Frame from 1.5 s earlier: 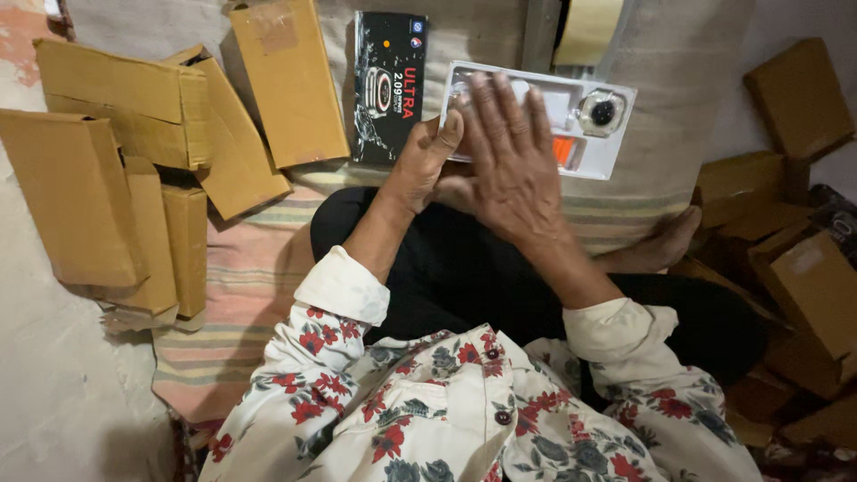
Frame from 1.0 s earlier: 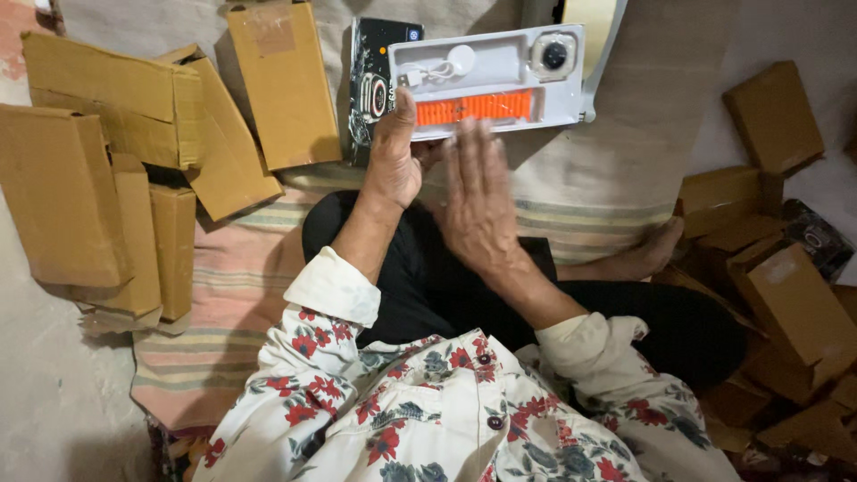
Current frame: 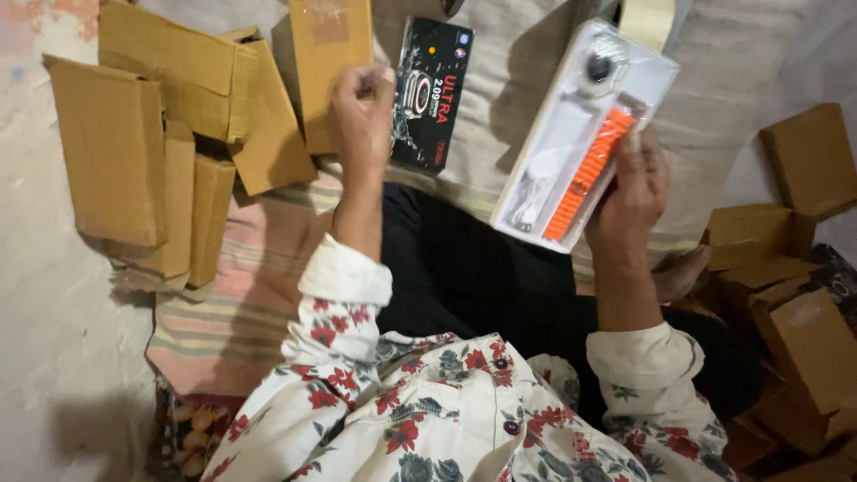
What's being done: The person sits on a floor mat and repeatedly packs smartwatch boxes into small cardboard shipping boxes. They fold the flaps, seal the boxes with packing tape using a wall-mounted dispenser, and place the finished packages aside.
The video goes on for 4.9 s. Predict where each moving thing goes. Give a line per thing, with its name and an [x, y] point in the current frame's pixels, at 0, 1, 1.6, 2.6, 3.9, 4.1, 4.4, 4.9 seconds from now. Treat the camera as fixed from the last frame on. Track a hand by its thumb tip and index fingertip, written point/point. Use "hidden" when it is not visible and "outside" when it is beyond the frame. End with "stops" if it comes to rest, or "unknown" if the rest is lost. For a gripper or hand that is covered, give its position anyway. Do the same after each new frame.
white tray with smartwatch and orange strap: [584, 137] [678, 115] [664, 102] [569, 102] hidden hidden hidden hidden
black ULTRA smartwatch box lid: [430, 95] [430, 95] [442, 94] [411, 106] [605, 109] [693, 121] [637, 176] [522, 225]
small brown cardboard shipping box: [331, 64] [539, 143] [527, 148] [527, 148] [527, 148] [521, 135] [509, 130] [432, 314]
left hand: [394, 76]/[379, 72] [547, 153]/[462, 88] [465, 111]/[401, 39] [418, 153]/[396, 46] [526, 149]/[484, 74] [541, 116]/[461, 78] [527, 113]/[477, 95] [460, 300]/[417, 259]
right hand: [634, 136]/[615, 130] [729, 138]/[726, 90] [718, 116]/[701, 94] [571, 141]/[565, 125] [640, 123]/[634, 111] [744, 120]/[715, 103] [692, 159]/[662, 146] [568, 195]/[537, 186]

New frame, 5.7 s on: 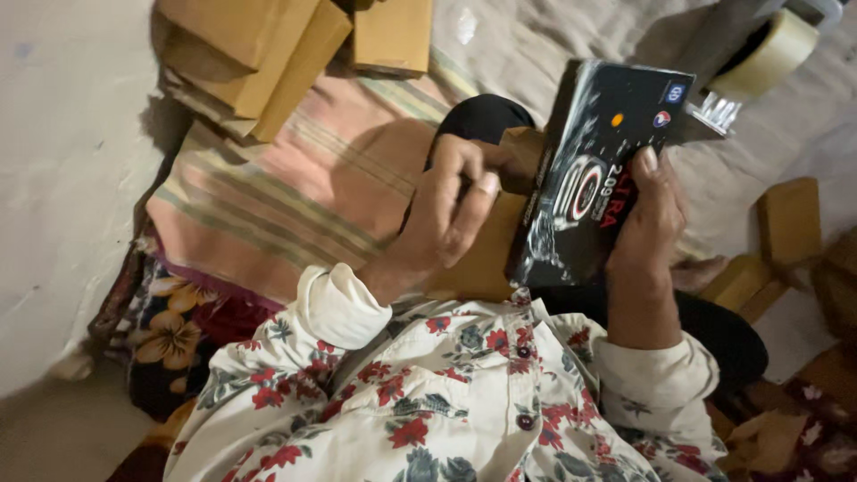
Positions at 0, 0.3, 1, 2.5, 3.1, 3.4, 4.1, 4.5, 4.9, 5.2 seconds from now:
black ULTRA smartwatch box lid: [600, 174] [712, 146] [685, 109] hidden hidden hidden hidden hidden hidden hidden
small brown cardboard shipping box: [489, 234] [521, 216] [527, 225] [491, 218] [508, 252] [503, 252] [504, 248] [556, 223] [615, 180] [622, 193]
left hand: [484, 176]/[479, 170] [472, 163]/[479, 154] [517, 189]/[485, 132] [478, 159]/[465, 166] [498, 187]/[473, 156] [508, 185]/[495, 167] [529, 193]/[517, 171] [612, 180]/[605, 149] [664, 140]/[662, 119] [667, 145]/[655, 139]
right hand: [654, 155]/[636, 126] [762, 160]/[729, 130] [711, 129]/[732, 97] [530, 170]/[528, 168] [563, 177]/[550, 170] [534, 195]/[542, 186] [550, 204]/[555, 193] [760, 125]/[758, 130] [731, 69]/[724, 67] [738, 77]/[729, 85]

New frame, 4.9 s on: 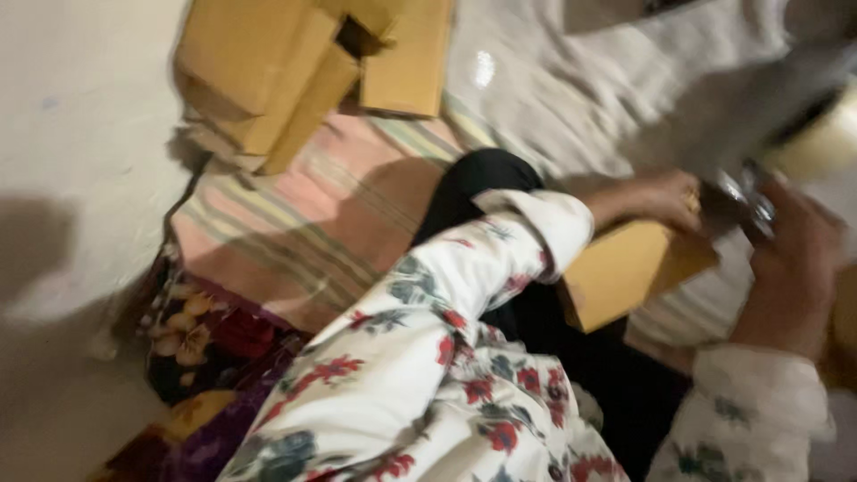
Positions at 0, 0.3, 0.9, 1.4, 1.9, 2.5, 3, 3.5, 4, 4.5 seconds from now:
small brown cardboard shipping box: [635, 265] [644, 280] [623, 273] [630, 278] [631, 279] [609, 337] [535, 286] [486, 338] [489, 370] [487, 370]
left hand: [691, 229]/[691, 205] [694, 233]/[682, 222] [680, 225]/[671, 211] [684, 231]/[678, 215] [693, 235]/[693, 211] [674, 307]/[670, 286] [532, 301]/[500, 247] [494, 360]/[430, 290] [471, 398]/[467, 379] [463, 410]/[490, 423]
right hand: [766, 174]/[759, 170] [772, 183]/[763, 188] [734, 227]/[725, 228] [706, 231]/[698, 234] [713, 218]/[706, 225] [709, 246]/[709, 249] [635, 313]/[623, 324] [507, 365]/[512, 380] [483, 384]/[497, 394] [493, 384]/[490, 369]

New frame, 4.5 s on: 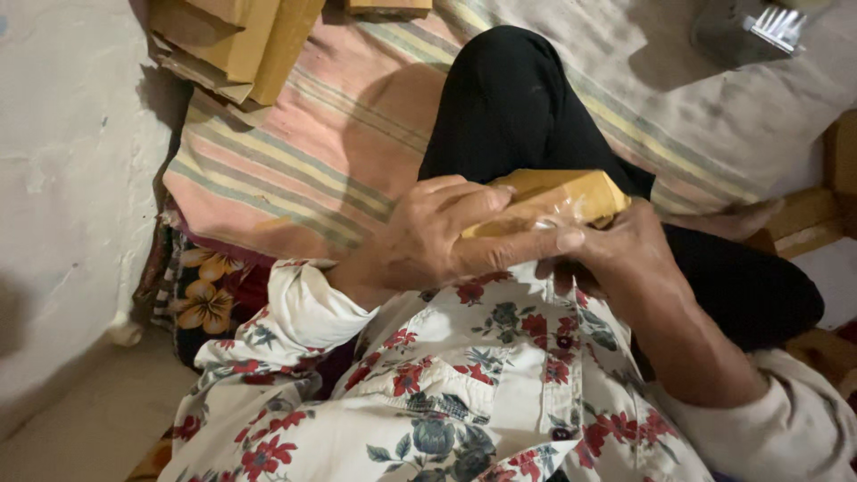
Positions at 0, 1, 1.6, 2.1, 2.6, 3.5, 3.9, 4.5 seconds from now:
small brown cardboard shipping box: [542, 212] [511, 147] [532, 119] [523, 110] outside outside outside outside
left hand: [521, 255]/[563, 243] [458, 138]/[449, 78] [488, 53]/[459, 44] [504, 45]/[477, 19] outside outside outside outside
right hand: [550, 229]/[539, 225] [579, 152]/[566, 162] [485, 80]/[516, 23] [563, 101]/[602, 74] outside outside outside outside

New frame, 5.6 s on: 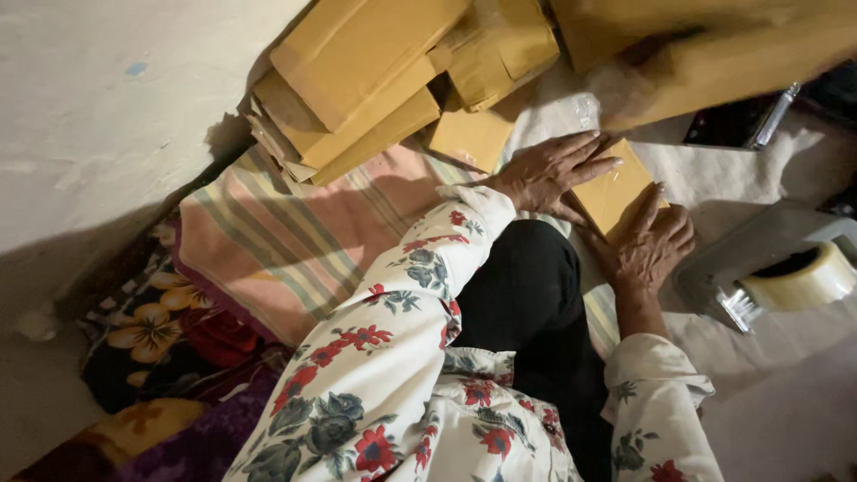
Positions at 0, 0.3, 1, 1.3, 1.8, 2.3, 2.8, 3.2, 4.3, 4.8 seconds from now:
small brown cardboard shipping box: [621, 191] [624, 191] [625, 196] [624, 196] [624, 197] [626, 198] [624, 197] [619, 188] [632, 239] [641, 232]
left hand: [577, 229]/[617, 156] [586, 228]/[624, 152] [585, 226]/[627, 153] [586, 225]/[626, 153] [583, 228]/[621, 155] [584, 228]/[626, 153] [584, 229]/[623, 153] [590, 219]/[614, 143] [597, 198]/[591, 151] [597, 187]/[590, 160]
right hand: [580, 227]/[664, 185] [584, 226]/[667, 185] [587, 223]/[670, 184] [587, 225]/[669, 183] [588, 224]/[666, 185] [588, 226]/[671, 183] [591, 232]/[669, 185] [585, 229]/[666, 184] [565, 228]/[628, 180] [562, 207]/[626, 171]

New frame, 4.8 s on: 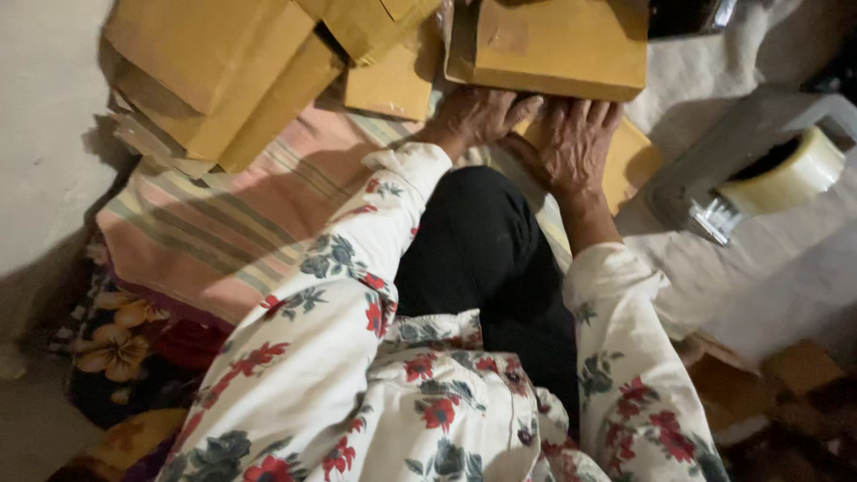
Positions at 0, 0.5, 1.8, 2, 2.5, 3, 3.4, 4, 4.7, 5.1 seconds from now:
small brown cardboard shipping box: [589, 147] [579, 145] [597, 203] [589, 206] [596, 269] [716, 427] hidden hidden hidden hidden
small brown cardboard shipping box: [556, 47] [556, 47] [556, 47] [556, 47] [556, 47] [556, 47] [556, 47] [556, 47] [556, 47] [525, 103]
black ULTRA smartwatch box: [690, 16] [690, 16] [690, 16] [690, 16] [690, 16] [690, 16] hidden hidden [646, 117] [602, 273]
left hand: [534, 107]/[523, 76] [532, 113]/[528, 91] [547, 213]/[633, 144] [536, 209]/[615, 146] [539, 283]/[636, 239] [549, 326]/[588, 303] [511, 283]/[508, 231] [512, 288]/[508, 239] [512, 198]/[495, 155] [494, 157]/[488, 61]
right hand: [500, 140]/[562, 81] [542, 179]/[629, 120] [565, 226]/[645, 161] [562, 232]/[630, 176] [644, 295]/[634, 291] [667, 396]/[654, 388] [677, 444]/[666, 440] [702, 331]/[697, 327] [639, 165]/[653, 173] [605, 324]/[597, 307]

